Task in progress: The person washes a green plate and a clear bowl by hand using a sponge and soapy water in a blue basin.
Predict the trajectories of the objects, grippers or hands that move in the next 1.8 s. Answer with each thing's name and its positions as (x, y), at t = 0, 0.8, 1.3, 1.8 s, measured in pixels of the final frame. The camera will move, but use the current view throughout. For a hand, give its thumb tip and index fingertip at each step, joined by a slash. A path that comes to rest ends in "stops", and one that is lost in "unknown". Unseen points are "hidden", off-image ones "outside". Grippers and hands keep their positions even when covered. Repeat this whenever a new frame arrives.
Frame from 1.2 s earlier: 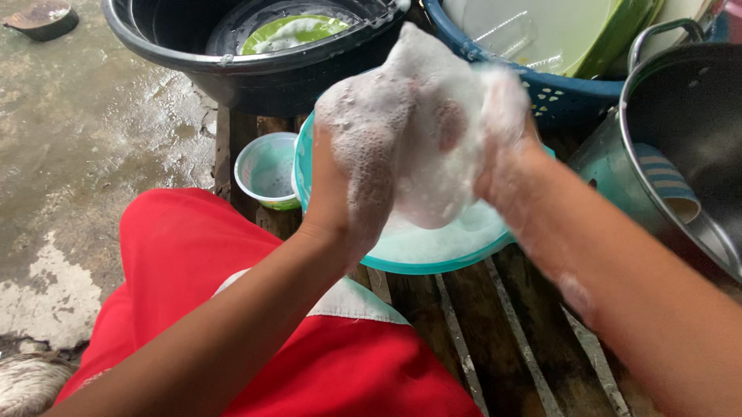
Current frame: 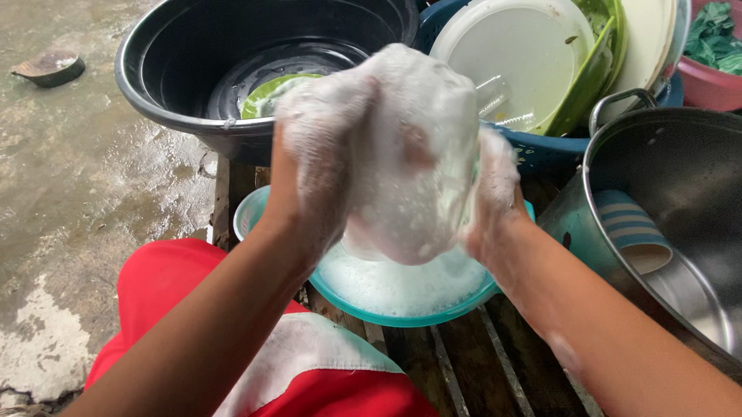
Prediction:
clear soapy bowl: (408, 156) (376, 149) (357, 161) (392, 41)
green sponge: (471, 197) (471, 154) (478, 146) (441, 150)
left hand: (358, 93)/(366, 90) (353, 22)/(345, 53) outside/(338, 8) outside
right hand: (472, 116)/(447, 101) (457, 106)/(414, 112) (464, 150)/(422, 156) (429, 138)/(395, 144)

